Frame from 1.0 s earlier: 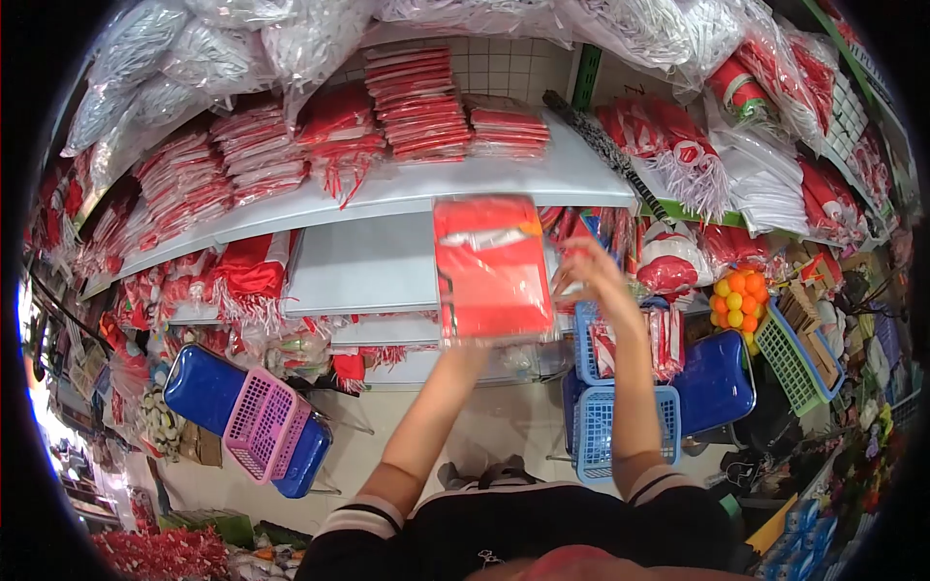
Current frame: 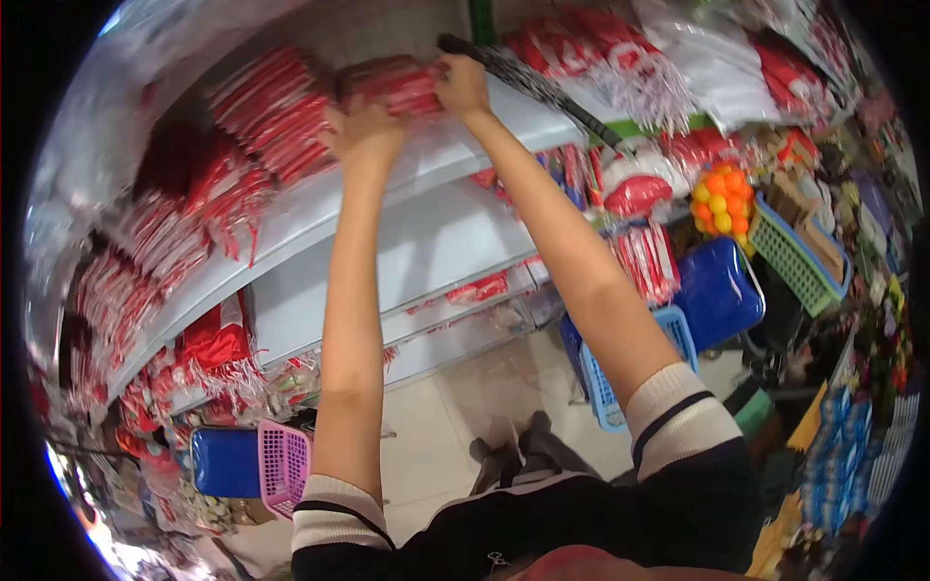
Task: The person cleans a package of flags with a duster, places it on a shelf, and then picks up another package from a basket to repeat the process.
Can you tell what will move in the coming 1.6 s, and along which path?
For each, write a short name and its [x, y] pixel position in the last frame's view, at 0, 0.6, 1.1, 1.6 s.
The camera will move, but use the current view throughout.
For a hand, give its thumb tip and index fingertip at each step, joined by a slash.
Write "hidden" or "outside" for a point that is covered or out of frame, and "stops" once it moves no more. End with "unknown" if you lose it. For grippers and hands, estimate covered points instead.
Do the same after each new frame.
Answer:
left hand: [405, 115]/[382, 91] [587, 314]/[589, 312] [591, 297]/[577, 296] [601, 286]/[596, 290]
right hand: [437, 73]/[437, 65] [617, 336]/[616, 330] [625, 346]/[624, 341] [625, 353]/[624, 350]

